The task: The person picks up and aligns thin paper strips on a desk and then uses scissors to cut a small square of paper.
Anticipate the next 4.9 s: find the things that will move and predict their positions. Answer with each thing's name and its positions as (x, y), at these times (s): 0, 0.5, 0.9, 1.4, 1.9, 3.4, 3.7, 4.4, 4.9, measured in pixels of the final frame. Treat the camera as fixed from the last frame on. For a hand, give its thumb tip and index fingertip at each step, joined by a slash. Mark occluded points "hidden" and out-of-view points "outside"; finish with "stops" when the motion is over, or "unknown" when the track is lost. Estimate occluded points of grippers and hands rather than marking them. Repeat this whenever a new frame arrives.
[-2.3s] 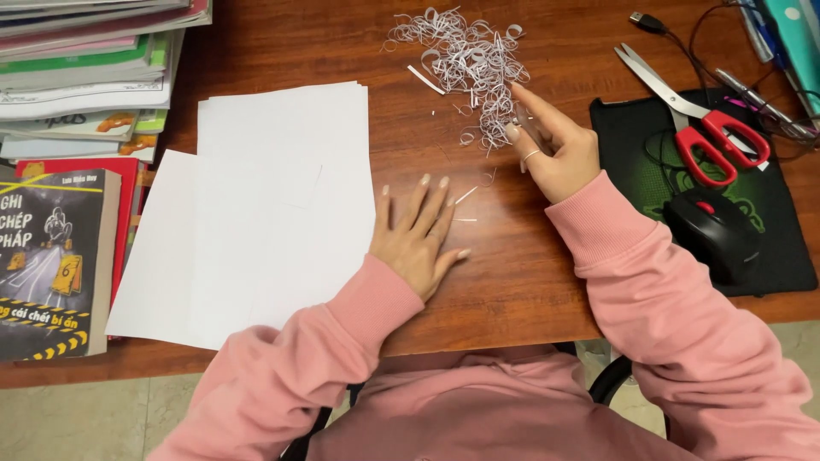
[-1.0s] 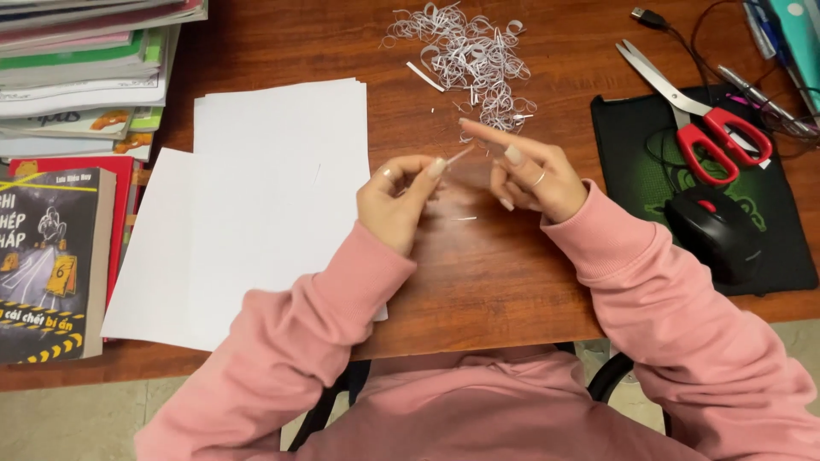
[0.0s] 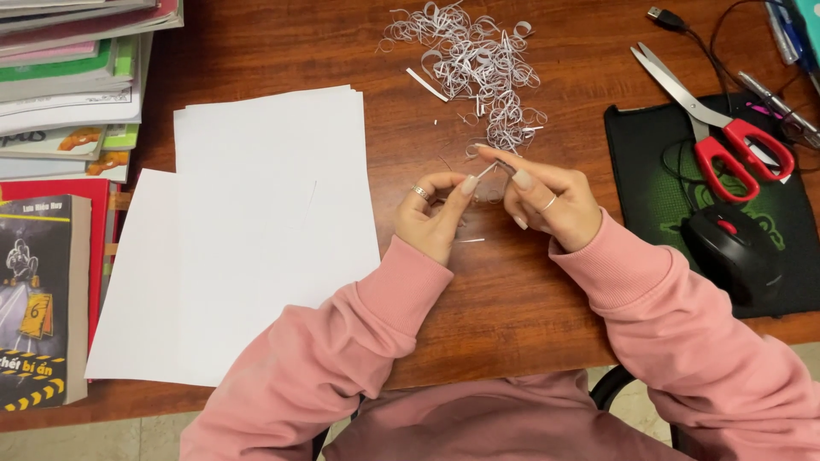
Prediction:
clear plastic ruler: (492, 183) (488, 186) (490, 184) (480, 191) (491, 183) (650, 66) (604, 84) (599, 115) (604, 122)
pile of curled paper strips: (474, 63) (474, 63) (474, 63) (474, 63) (474, 63) (457, 36) (487, 64) (471, 58) (471, 58)
left hand: (469, 189)/(468, 183) (463, 187)/(462, 181) (462, 185)/(461, 181) (464, 187)/(463, 182) (467, 189)/(464, 184) (547, 138)/(595, 90) (497, 139)/(506, 38) (298, 273)/(246, 211) (414, 450)/(412, 342)
right hand: (520, 174)/(489, 153) (508, 191)/(479, 150) (511, 186)/(484, 147) (494, 195)/(466, 164) (520, 172)/(493, 143) (699, 81)/(662, 43) (612, 105)/(624, 83) (593, 140)/(609, 121) (589, 141)/(606, 122)

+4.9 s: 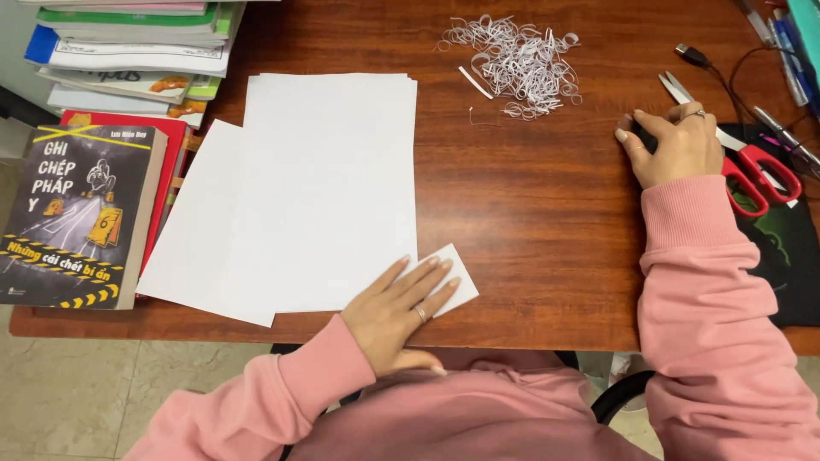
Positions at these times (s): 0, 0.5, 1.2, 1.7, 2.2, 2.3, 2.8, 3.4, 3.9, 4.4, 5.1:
red-handled scissors: (737, 154) (737, 154) (737, 154) (737, 154) (732, 150) (733, 151) (786, 138) (590, 163) (549, 201) stops
clear plastic ruler: (633, 129) (658, 146) stops
small white paper square: (443, 280) (461, 338) (439, 290) (539, 206) (521, 244) (510, 248) (503, 201) (497, 134) (474, 126) (488, 143) (486, 145)
small white paper square: hidden hidden (498, 214) (512, 191) (490, 197) (479, 196) (470, 185) stops
left hand: (443, 374)/(453, 275) (429, 340)/(462, 327) (426, 289)/(436, 282) (525, 210)/(529, 206) (504, 234)/(503, 226) (496, 235)/(494, 224) (493, 203)/(475, 203) (497, 145)/(492, 134) (472, 135)/(474, 129) (479, 152)/(481, 146) (479, 153)/(480, 148)
right hand: (622, 136)/(638, 121) (480, 175)/(481, 133) (514, 280)/(508, 221) (605, 207)/(601, 203) (753, 184)/(788, 168) (751, 185)/(788, 171) outside/(806, 165) (596, 206)/(591, 181) (560, 247)/(562, 187) (560, 242)/(563, 185) (558, 244)/(567, 191)

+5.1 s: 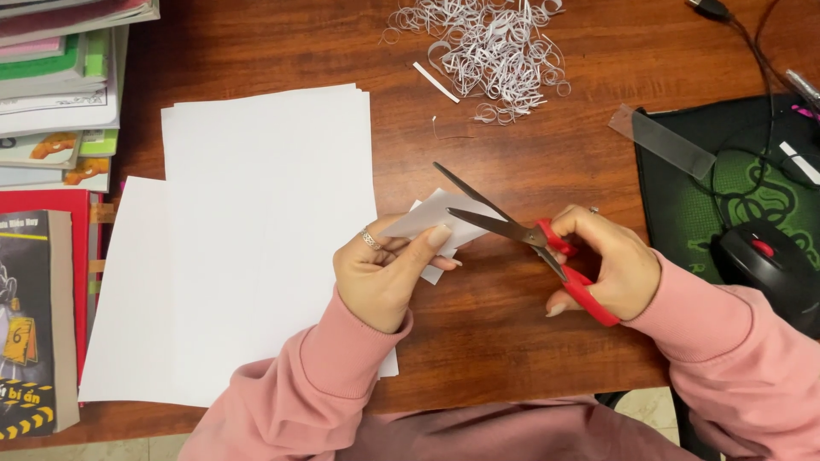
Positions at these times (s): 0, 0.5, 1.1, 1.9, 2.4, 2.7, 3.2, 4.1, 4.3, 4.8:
small white paper square: (443, 220) (441, 220) (440, 218) (453, 231) (420, 216) (439, 225) (441, 227) (438, 226) (438, 226) (450, 235)
left hand: (435, 236)/(437, 222) (434, 237)/(436, 224) (433, 238)/(435, 223) (449, 247)/(455, 234) (416, 232)/(421, 213) (432, 242)/(433, 224) (434, 243)/(436, 224) (433, 243)/(437, 224) (433, 243)/(437, 226) (446, 250)/(451, 238)
right hand: (546, 317)/(552, 248) (544, 302)/(562, 255) (544, 297)/(568, 257) (539, 296)/(567, 261) (542, 326)/(540, 246) (538, 325)/(541, 249) (544, 307)/(549, 256) (543, 300)/(573, 271) (545, 297)/(572, 271) (540, 302)/(567, 272)

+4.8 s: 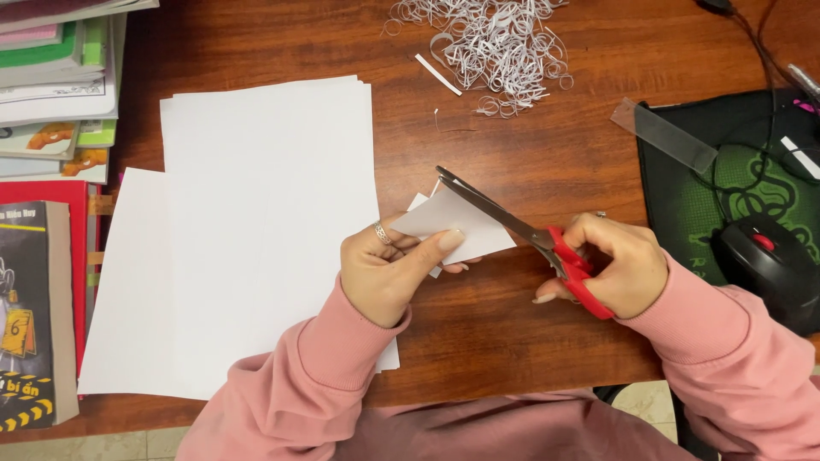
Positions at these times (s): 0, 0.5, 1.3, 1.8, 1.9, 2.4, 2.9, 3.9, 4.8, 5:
small white paper square: (454, 225) (434, 213) (411, 202) (439, 214) (442, 216) (446, 220) (444, 223) (444, 222) (443, 223) (430, 215)
left hand: (450, 241)/(454, 229) (429, 229)/(433, 212) (410, 218)/(413, 202) (434, 234)/(435, 213) (436, 235)/(438, 216) (439, 237)/(443, 220) (440, 236)/(442, 220) (440, 237)/(444, 221) (440, 237)/(444, 221) (429, 230)/(433, 211)
right hand: (542, 294)/(570, 264) (546, 312)/(547, 251) (539, 302)/(549, 227) (535, 315)/(540, 232) (534, 314)/(541, 233) (536, 316)/(540, 241) (544, 310)/(554, 253) (541, 304)/(563, 261) (541, 297)/(573, 269) (546, 304)/(554, 258)

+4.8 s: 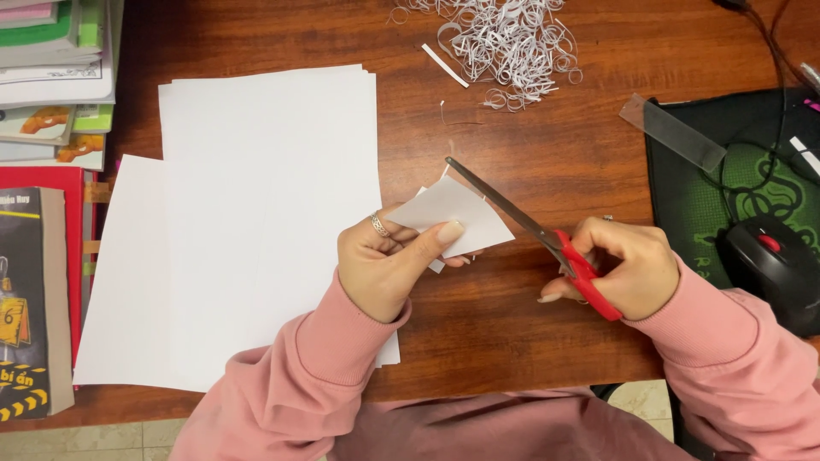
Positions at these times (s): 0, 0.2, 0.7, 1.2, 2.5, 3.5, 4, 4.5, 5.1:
right hand: (546, 294)/(579, 267) (551, 302)/(561, 256) (545, 312)/(547, 245) (543, 318)/(547, 249) (548, 295)/(561, 256) (544, 305)/(566, 262) (542, 299)/(573, 264) (546, 310)/(555, 256) (546, 297)/(547, 244)

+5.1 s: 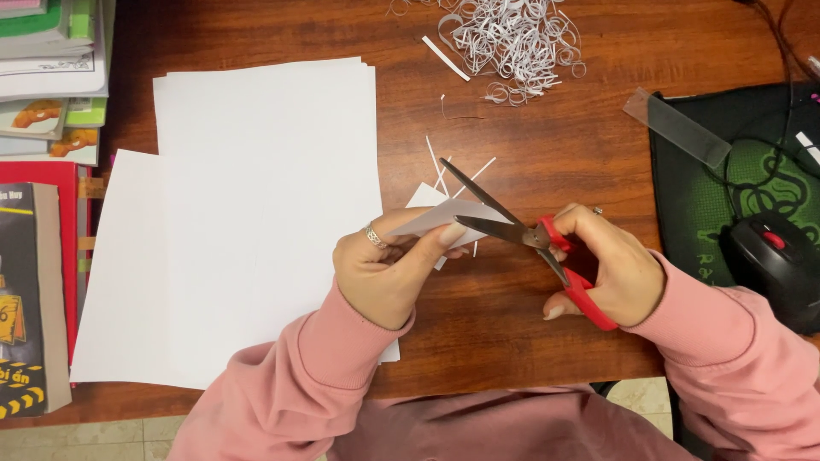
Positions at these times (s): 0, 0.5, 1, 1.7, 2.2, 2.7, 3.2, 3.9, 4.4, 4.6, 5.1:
small white paper square: (450, 222) (445, 219) (452, 226) (459, 229) (458, 226) (434, 213) (446, 219) (443, 221) (454, 228) (454, 228) (461, 230)
left hand: (447, 237)/(452, 218) (448, 233)/(451, 220) (452, 238)/(460, 224) (462, 243)/(468, 227) (458, 241)/(465, 229) (436, 227)/(440, 207) (444, 232)/(449, 217) (447, 232)/(449, 214) (458, 238)/(463, 227) (458, 239)/(462, 226) (461, 243)/(468, 229)
right hand: (548, 295)/(549, 242) (543, 309)/(565, 255) (547, 307)/(573, 261) (543, 301)/(570, 259) (546, 297)/(573, 264) (540, 316)/(546, 239) (541, 319)/(544, 240) (544, 311)/(568, 259) (547, 298)/(573, 262) (544, 306)/(569, 260) (546, 300)/(574, 265)

